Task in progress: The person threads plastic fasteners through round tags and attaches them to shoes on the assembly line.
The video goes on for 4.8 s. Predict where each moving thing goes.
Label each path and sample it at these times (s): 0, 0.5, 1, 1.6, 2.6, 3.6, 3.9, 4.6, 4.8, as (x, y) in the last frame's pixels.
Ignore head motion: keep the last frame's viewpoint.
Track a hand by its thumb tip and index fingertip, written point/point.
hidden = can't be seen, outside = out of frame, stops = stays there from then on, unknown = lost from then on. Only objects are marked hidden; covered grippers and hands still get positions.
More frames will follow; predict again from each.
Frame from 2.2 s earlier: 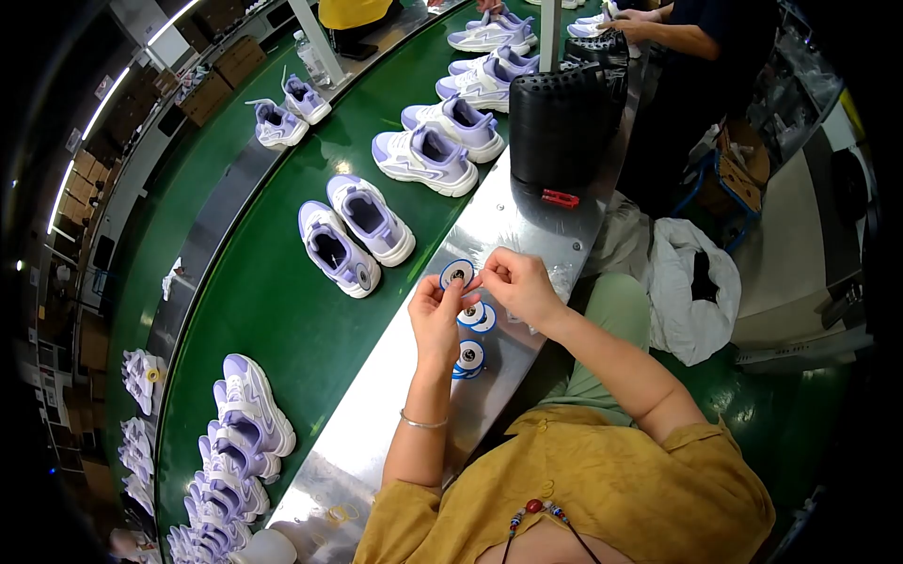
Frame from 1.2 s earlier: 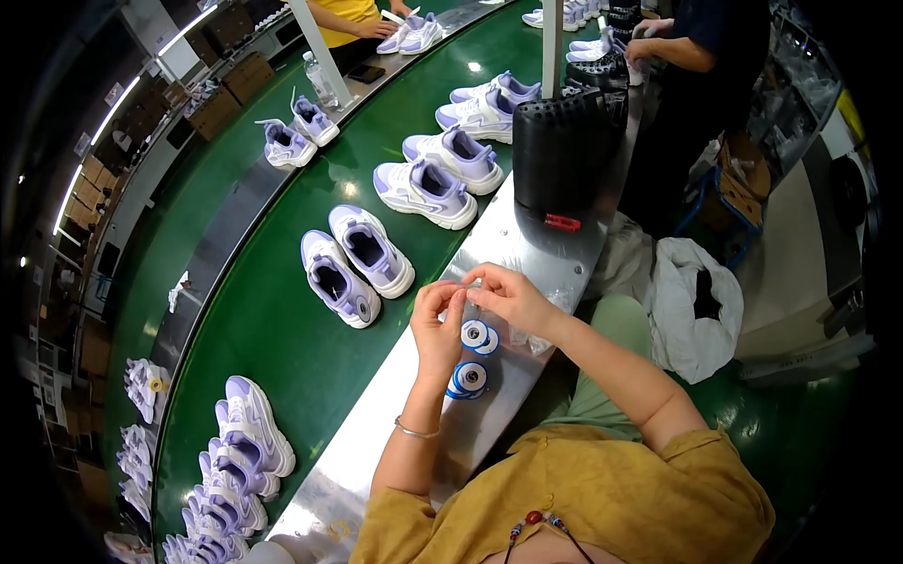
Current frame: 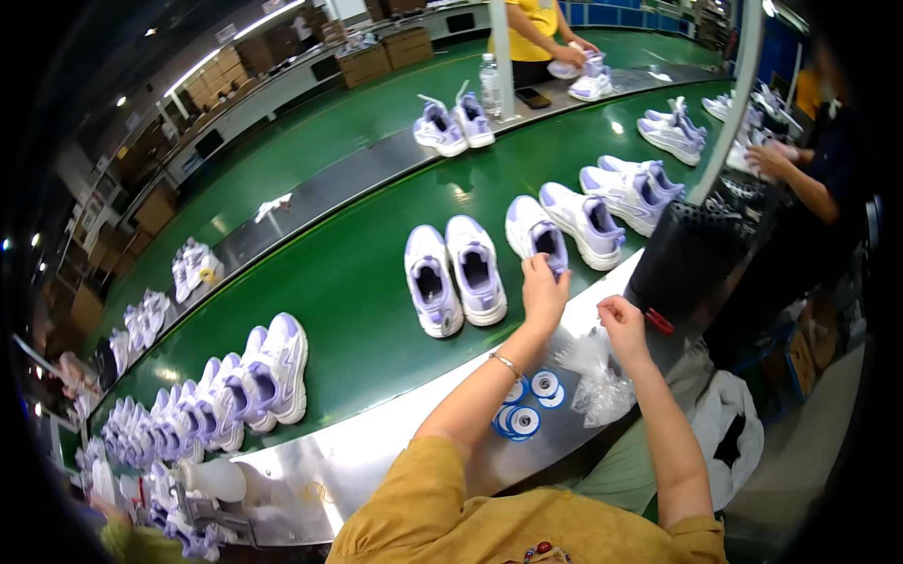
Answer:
white and purple sneaker: (535, 233) (535, 230) (536, 223) (536, 209) stops
round blue and white tag: hidden (582, 306) (569, 281) (567, 261) hidden hidden hidden hidden hidden
thin clear plastic fastener: (598, 309) (581, 266) (570, 260) (566, 247) (580, 229) (573, 218) (575, 219) hidden hidden
left hand: (566, 272)/(546, 258) (563, 262)/(561, 269) (562, 255)/(564, 262) (556, 245)/(556, 250) (577, 237)/(577, 239) (575, 239)/(570, 213) (577, 239)/(573, 215) (573, 231)/(569, 223) (578, 246)/(577, 239)
right hand: (601, 311)/(599, 311) (591, 269)/(591, 267) (578, 261)/(577, 260) (577, 253)/(578, 249) (584, 229)/(581, 225) (578, 232)/(574, 212) (578, 237)/(573, 216) (630, 166)/(624, 160) (846, 180)/(839, 174)

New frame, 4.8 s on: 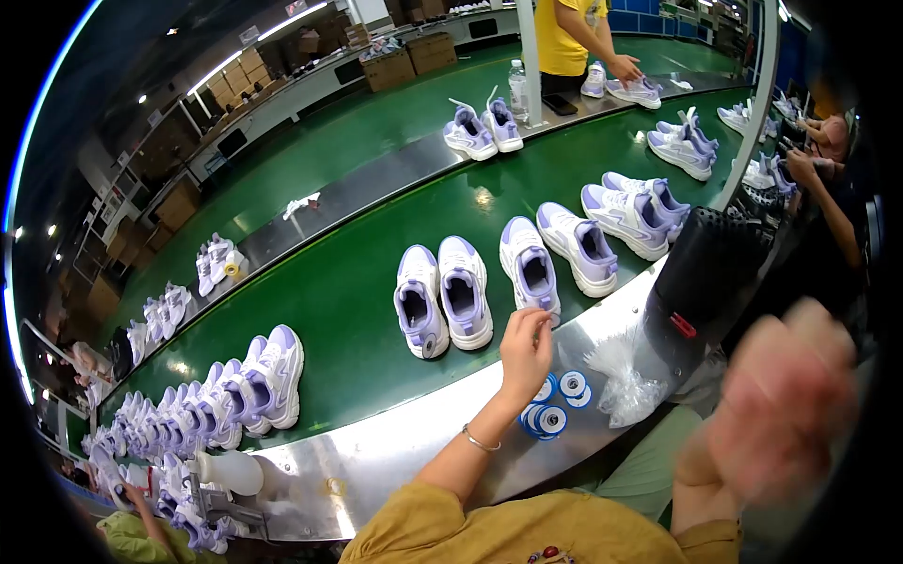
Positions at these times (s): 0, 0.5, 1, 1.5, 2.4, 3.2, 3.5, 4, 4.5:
left hand: (549, 322)/(549, 315) (550, 334)/(551, 326) (560, 331)/(561, 323) (567, 325)/(568, 316) unknown
right hand: (787, 390)/(778, 386) (778, 523)/(784, 511) (766, 545)/(772, 536) (789, 481)/(794, 468) (797, 440)/(799, 429) (815, 426)/(817, 417) (839, 424)/(842, 415) (852, 379)/(854, 371) (853, 380)/(856, 372)

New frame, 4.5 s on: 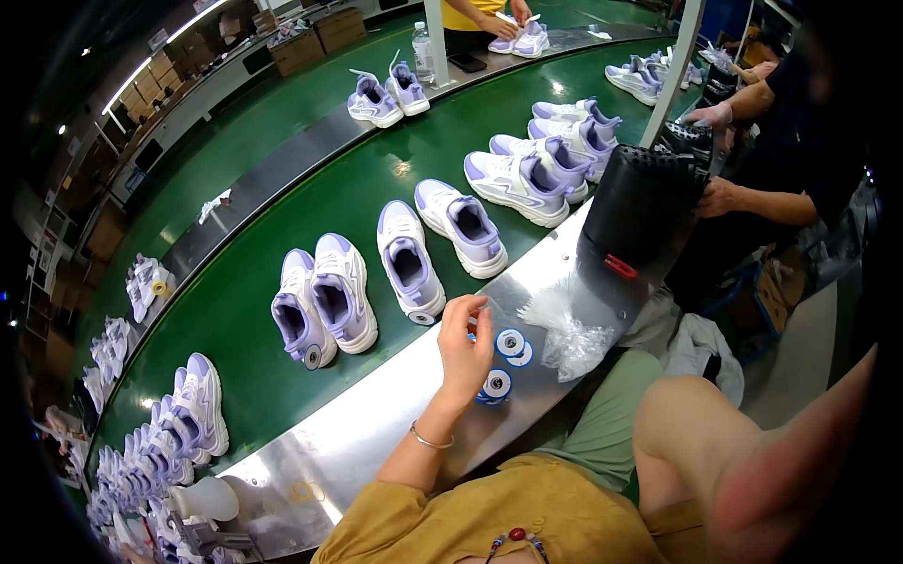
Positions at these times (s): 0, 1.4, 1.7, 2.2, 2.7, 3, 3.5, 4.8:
left hand: (487, 312)/(486, 301) (509, 298)/(508, 288) (510, 294)/(508, 284) (525, 293)/(524, 287) (541, 296)/(539, 291) (546, 299)/(545, 293) (589, 293)/(590, 280) (578, 281)/(581, 266)
right hand: (796, 461)/(801, 454) (772, 468)/(776, 466) (684, 316)/(686, 306) (617, 282)/(616, 277) (593, 254)/(593, 255) (581, 258)/(585, 259) (586, 250)/(590, 253) (644, 222)/(642, 230)

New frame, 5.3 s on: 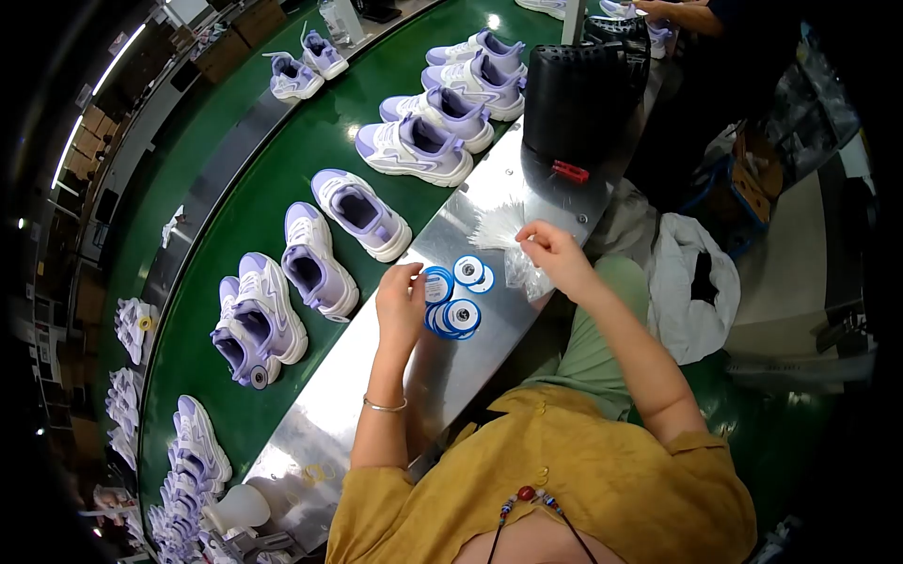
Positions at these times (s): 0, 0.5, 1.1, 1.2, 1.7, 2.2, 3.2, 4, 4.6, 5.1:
white and purple sneaker: (361, 213) (361, 213) (361, 213) (361, 213) (361, 213) (361, 213) (343, 196) (337, 214) stops
white and purple sneaker: (413, 152) (413, 152) (413, 152) (413, 152) (413, 152) (413, 152) (413, 152) (402, 148) (397, 149) (395, 151)
round blue and white tag: (468, 269) (472, 270) (467, 250) (468, 249) (480, 247) hidden hidden hidden hidden hidden
thin clear plastic fastener: (516, 240) (514, 243) (491, 240) (492, 239) (493, 224) (488, 219) (487, 196) (468, 133) (439, 145) (436, 155)
left hand: (423, 276)/(420, 268) (474, 266)/(460, 253) (473, 238)/(474, 242) (472, 237)/(474, 241) (483, 229)/(487, 231) (482, 223)/(483, 221) (405, 208)/(392, 197) (442, 145)/(440, 134) (422, 150)/(427, 142) (430, 159)/(433, 163)
right hand: (523, 245)/(521, 243) (520, 247)/(521, 246) (495, 243)/(499, 244) (495, 241)/(500, 242) (497, 231)/(502, 233) (495, 223)/(497, 219) (494, 199)/(493, 201) (477, 138)/(475, 139) (450, 150)/(446, 150) (444, 153)/(442, 151)

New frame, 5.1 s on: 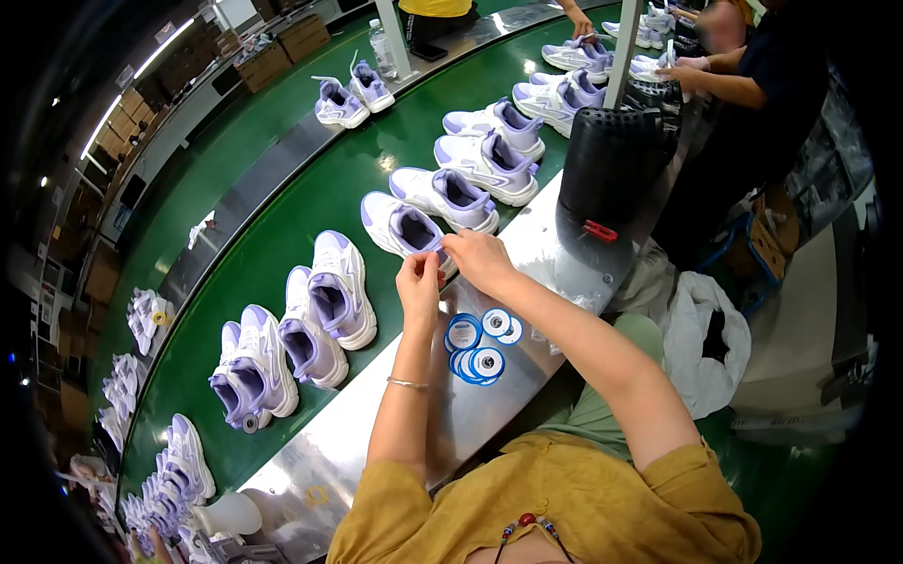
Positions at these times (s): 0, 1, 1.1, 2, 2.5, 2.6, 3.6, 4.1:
thin clear plastic fastener: (440, 250) (451, 226) (452, 226) (438, 228) (438, 226) (438, 226) hidden hidden
left hand: (433, 254)/(437, 257) (445, 237)/(446, 240) (442, 237)/(443, 239) (436, 237)/(434, 224) (442, 238)/(435, 219) (443, 238)/(436, 218) (543, 260)/(547, 244) (588, 272)/(589, 250)
right hand: (449, 249)/(448, 245) (458, 222)/(454, 222) (459, 222)/(456, 222) (440, 230)/(441, 231) (442, 233)/(441, 227) (442, 234)/(441, 226) (598, 205)/(596, 207) (596, 213)/(596, 209)

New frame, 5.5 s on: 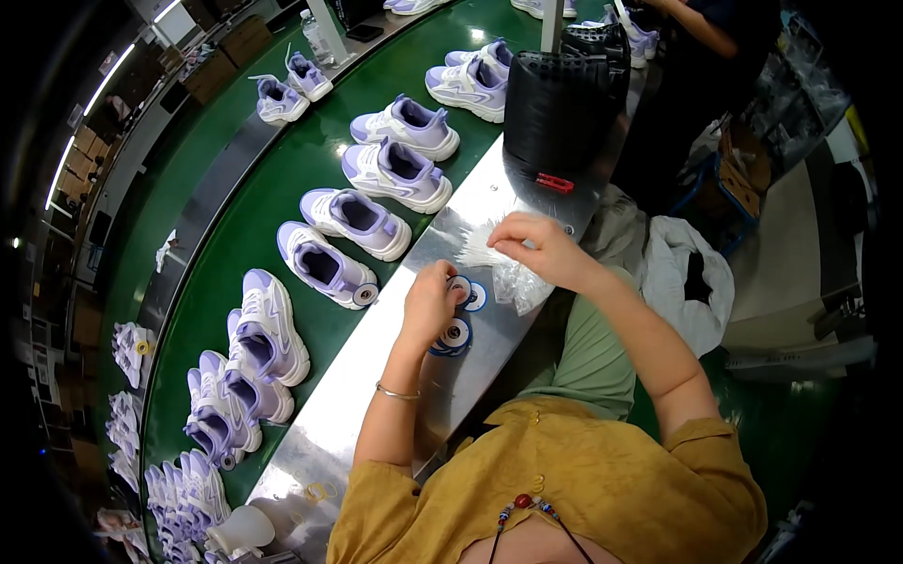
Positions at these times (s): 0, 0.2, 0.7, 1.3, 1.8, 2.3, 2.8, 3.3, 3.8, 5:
white and purple sneaker: (354, 221) (354, 221) (354, 221) (354, 221) (354, 221) (354, 221) (341, 209) (335, 209) (340, 217) (340, 217)
round blue and white tag: (459, 289) (455, 289) (457, 280) (460, 267) (466, 264) hidden hidden hidden hidden hidden
thin clear plastic fastener: (487, 245) (482, 250) (481, 268) (478, 257) (474, 251) (456, 241) (474, 242) (484, 230) (476, 199) (428, 181)
left hand: (462, 294)/(451, 276) (457, 284)/(449, 277) (456, 269)/(451, 270) (457, 255)/(453, 262) (462, 253)/(463, 253) (458, 246)/(455, 247) (407, 228)/(390, 207) (368, 242)/(364, 227) (438, 186)/(430, 183) (418, 189)/(417, 189)
right hand: (500, 245)/(493, 242) (497, 254)/(490, 253) (488, 270)/(491, 269) (484, 259)/(488, 260) (481, 249)/(486, 249) (470, 245)/(468, 242) (479, 242)/(480, 244) (492, 233)/(492, 236) (486, 204)/(486, 206) (436, 173)/(435, 176)

